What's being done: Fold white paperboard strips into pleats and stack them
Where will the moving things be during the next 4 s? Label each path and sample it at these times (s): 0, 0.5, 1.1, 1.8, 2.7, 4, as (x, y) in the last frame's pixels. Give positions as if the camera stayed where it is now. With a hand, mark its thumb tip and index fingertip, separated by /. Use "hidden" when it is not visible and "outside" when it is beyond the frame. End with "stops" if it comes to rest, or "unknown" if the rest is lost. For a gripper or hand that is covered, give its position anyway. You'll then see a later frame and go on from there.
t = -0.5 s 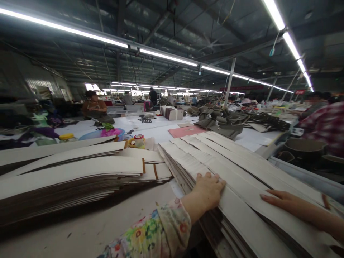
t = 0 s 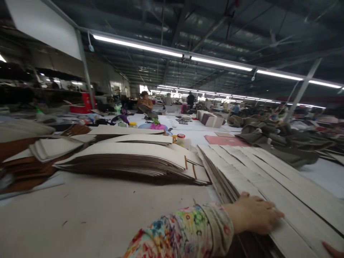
bundle of white paperboard strips: (128, 153) (128, 153) (128, 153) (125, 152) (130, 166) (134, 211)
left hand: (276, 227)/(284, 219) (165, 189)/(171, 187) (128, 177)/(132, 182) (123, 170)/(128, 171) unknown

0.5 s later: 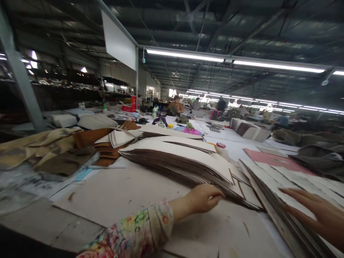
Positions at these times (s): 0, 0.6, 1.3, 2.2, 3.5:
bundle of white paperboard strips: (182, 155) (182, 155) (169, 151) (178, 166) (184, 210)
left hand: (221, 199)/(226, 199) (177, 176)/(180, 181) (173, 168)/(176, 170) unknown
right hand: (267, 199)/(263, 186) (169, 159)/(169, 147) (174, 155)/(169, 148) (177, 173)/(172, 159) (182, 215)/(179, 197)

